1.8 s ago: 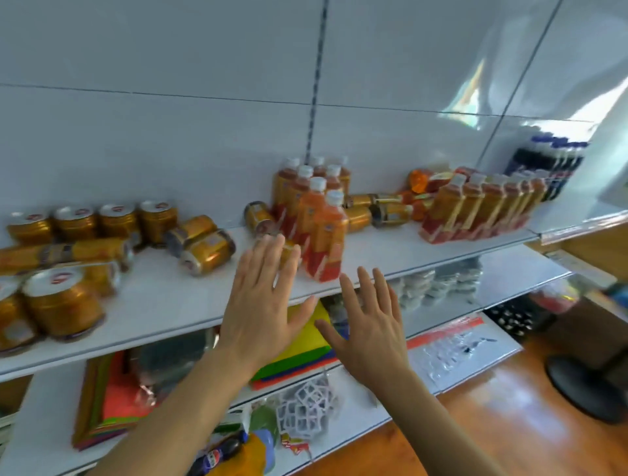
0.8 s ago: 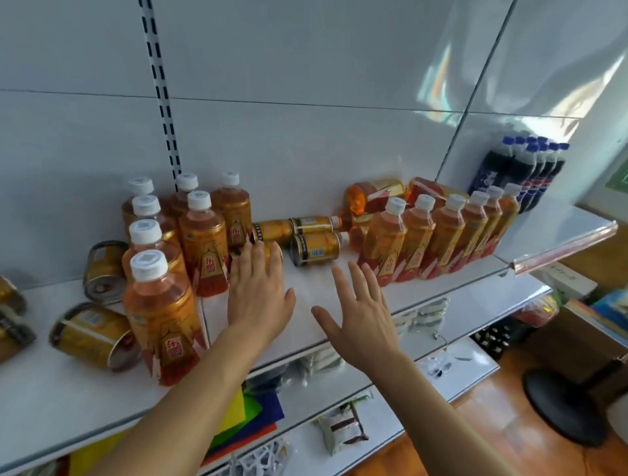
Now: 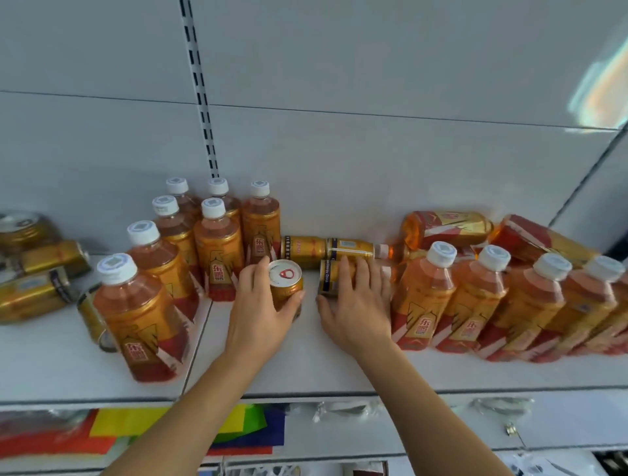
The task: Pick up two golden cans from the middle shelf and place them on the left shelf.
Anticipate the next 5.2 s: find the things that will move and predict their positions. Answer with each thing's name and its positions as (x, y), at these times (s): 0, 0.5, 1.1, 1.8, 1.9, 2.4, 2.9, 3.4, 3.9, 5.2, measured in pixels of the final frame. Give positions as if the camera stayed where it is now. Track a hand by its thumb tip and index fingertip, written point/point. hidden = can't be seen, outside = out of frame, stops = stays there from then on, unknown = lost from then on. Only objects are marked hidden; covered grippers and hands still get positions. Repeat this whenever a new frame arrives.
golden can: (285, 282) (268, 294) (267, 319) outside outside outside outside outside stops
golden can: (341, 278) (313, 296) (315, 322) (66, 424) outside outside outside outside stops
left hand: (302, 294)/(267, 259) (289, 305)/(250, 276) (285, 335)/(252, 294) outside outside outside outside outside (7, 370)/(24, 303) (322, 275)/(324, 235)
right hand: (324, 294)/(348, 262) (308, 323)/(324, 278) (294, 344)/(330, 298) outside/(84, 370) outside/(19, 370) outside outside outside (24, 378)/(82, 325) (324, 292)/(358, 257)

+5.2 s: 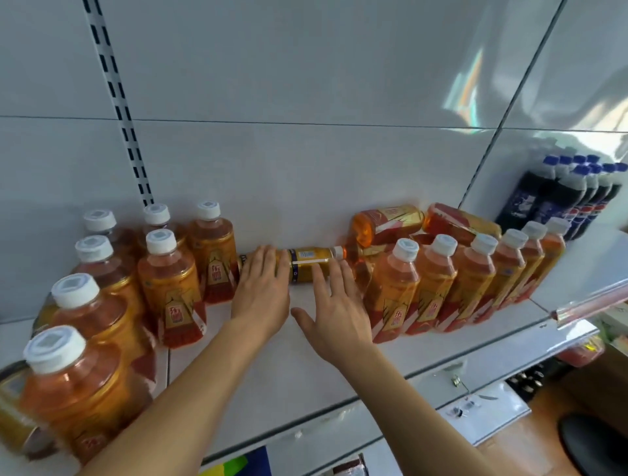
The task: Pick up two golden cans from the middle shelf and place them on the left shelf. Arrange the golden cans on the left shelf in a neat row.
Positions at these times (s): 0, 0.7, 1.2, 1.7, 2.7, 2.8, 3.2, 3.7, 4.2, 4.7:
golden can: (265, 265) (264, 300) (253, 312) (245, 330) outside outside outside outside stops
golden can: (312, 263) (304, 265) (287, 288) (288, 310) outside outside outside outside stops
left hand: (285, 288)/(281, 247) (274, 322)/(259, 286) (267, 332)/(241, 290) (271, 340)/(225, 311) outside outside outside outside outside outside
right hand: (295, 306)/(320, 264) (314, 280)/(308, 240) (293, 302)/(289, 262) (278, 331)/(299, 278) outside outside outside outside outside outside

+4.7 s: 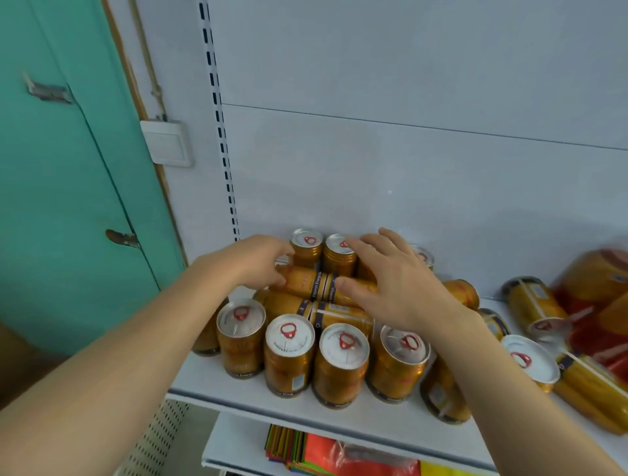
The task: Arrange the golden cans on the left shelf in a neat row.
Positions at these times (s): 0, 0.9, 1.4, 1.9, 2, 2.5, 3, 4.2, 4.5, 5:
golden can: (297, 282) (261, 264) (261, 262) (263, 263) (263, 257) stops
golden can: (282, 303) (277, 301) (279, 285) (293, 269) stops
golden can: (350, 292) (350, 292) (350, 292) (350, 292) (350, 292) (365, 294) hidden (356, 289) (353, 277) (353, 277)
golden can: (341, 318) (341, 318) (341, 318) (341, 318) (341, 318) (341, 318) (344, 323) (314, 301) (314, 300) (321, 296)
left hand: (284, 282)/(296, 253) (276, 266)/(281, 230) (269, 270)/(276, 239) (282, 254)/(285, 221) (294, 249)/(300, 219) (347, 318)/(338, 309) (366, 330)/(379, 329) (326, 306)/(342, 255) (329, 299)/(344, 246) (442, 294)/(446, 268)
right hand: (338, 278)/(346, 236) (273, 298)/(259, 282) (280, 292)/(282, 268) (338, 264)/(342, 242) (354, 276)/(355, 256) (370, 295)/(365, 275) (392, 280)/(386, 268) (348, 294)/(350, 259) (347, 292)/(350, 249) (487, 312)/(498, 287)

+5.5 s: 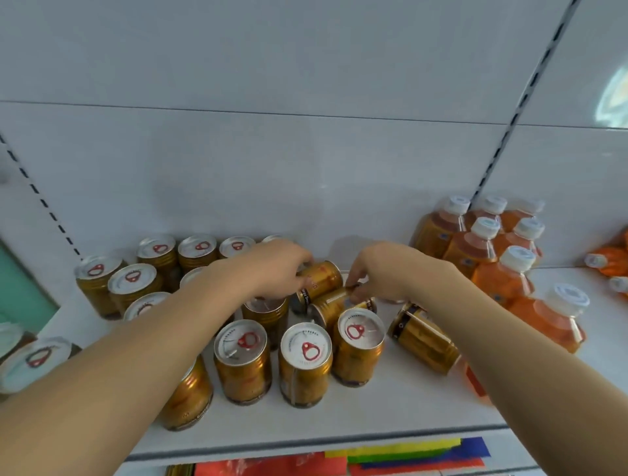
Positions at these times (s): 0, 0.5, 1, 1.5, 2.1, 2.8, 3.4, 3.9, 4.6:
golden can: (317, 282) (314, 293) (323, 272) hidden hidden hidden (321, 254) stops
golden can: (338, 305) (346, 304) (350, 300) (324, 298) (324, 298) (320, 301) (313, 292) stops
golden can: (425, 338) (425, 338) (425, 338) (425, 338) (404, 323) (363, 290) stops
golden can: (386, 263) (386, 263) (386, 263) (386, 263) (386, 263) (386, 263) (387, 266) (372, 255) (323, 254)
left hand: (309, 282)/(315, 265) (340, 288)/(335, 275) (328, 274)/(313, 261) (347, 281)/(342, 274) (349, 294)/(354, 272) (356, 281)/(362, 258) (369, 297)/(368, 278) (368, 294)/(372, 271) (299, 269)/(295, 245)
right hand: (348, 299)/(347, 286) (351, 306)/(333, 292) (359, 309)/(335, 285) (336, 308)/(334, 281) (386, 332)/(391, 304) (359, 309)/(359, 258) (405, 275)/(401, 270) (383, 257)/(393, 256) (310, 249)/(316, 231)

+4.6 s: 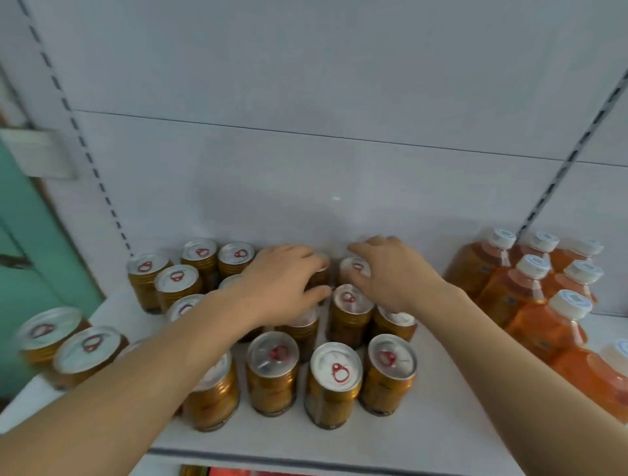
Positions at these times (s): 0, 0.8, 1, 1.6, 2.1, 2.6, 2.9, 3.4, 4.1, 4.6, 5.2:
golden can: hidden (62, 351) (62, 351) (62, 351) (62, 351) (62, 351) (62, 351) (62, 351) (49, 349) (89, 322) (62, 309)
golden can: hidden (102, 371) (102, 371) (102, 371) (102, 371) (102, 371) (102, 371) (102, 371) (90, 372) (137, 329) (137, 321)
golden can: (200, 259) (188, 254) (193, 253) (164, 263) (161, 251) stops
golden can: (149, 281) (145, 282) (147, 279) (146, 262) (130, 263) (132, 248) stops
golden can: (179, 286) (179, 286) (179, 286) (179, 286) (179, 286) (173, 298) (136, 297) (115, 285) (106, 274) stops
golden can: (187, 309) (187, 309) (187, 309) (187, 309) (187, 309) (186, 322) (171, 312) (153, 294) (160, 288) stops
left hand: (332, 287)/(329, 262) (160, 278)/(167, 248) (161, 276)/(166, 243) (151, 261)/(151, 236) (141, 249)/(145, 223) (178, 292)/(181, 294) (133, 292)/(147, 291) (119, 287)/(135, 265) (33, 363)/(75, 305) (84, 332)/(98, 292) (103, 375)/(126, 332)
right hand: (343, 268)/(350, 250) (189, 248)/(208, 247) (190, 252)/(212, 254) (179, 252)/(186, 253) (167, 244)/(189, 235) (171, 332)/(195, 296) (156, 309)/(190, 299) (145, 295)/(174, 272) (40, 389)/(87, 318) (122, 330)/(147, 286) (172, 363)/(200, 337)

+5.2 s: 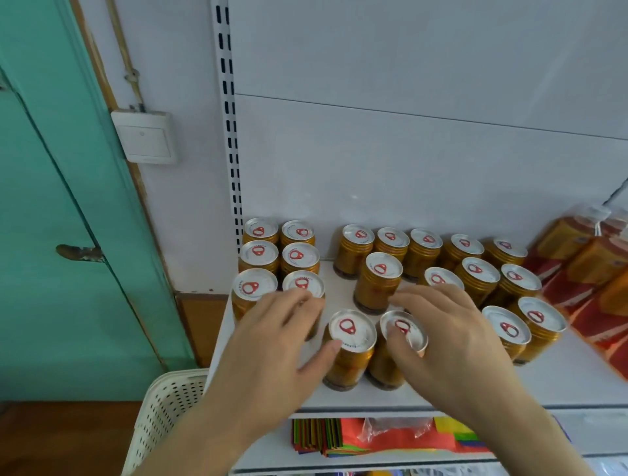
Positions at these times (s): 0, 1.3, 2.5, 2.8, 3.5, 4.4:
golden can: (441, 284) (441, 284) (441, 284) (441, 284) (441, 284) (382, 284)
golden can: (347, 348) (252, 339) (247, 373) stops
golden can: (396, 348) (299, 342) (288, 351) stops
golden can: (353, 250) (353, 250) (358, 247) (345, 249) (337, 248) (338, 234)
golden can: (391, 242) (391, 242) (389, 248) (376, 244) (363, 245) (371, 240)
golden can: (378, 282) (378, 282) (378, 282) (378, 282) (378, 282) (345, 281)
left hand: (333, 343)/(321, 306) (261, 367)/(244, 318) (358, 248)/(354, 239) (342, 243)/(334, 248) (338, 241)/(330, 235) (353, 273)/(348, 274)
right hand: (389, 328)/(389, 306) (299, 363)/(308, 323) (403, 252)/(384, 236) (382, 247)/(372, 243) (373, 245)/(362, 236) (377, 274)/(384, 273)

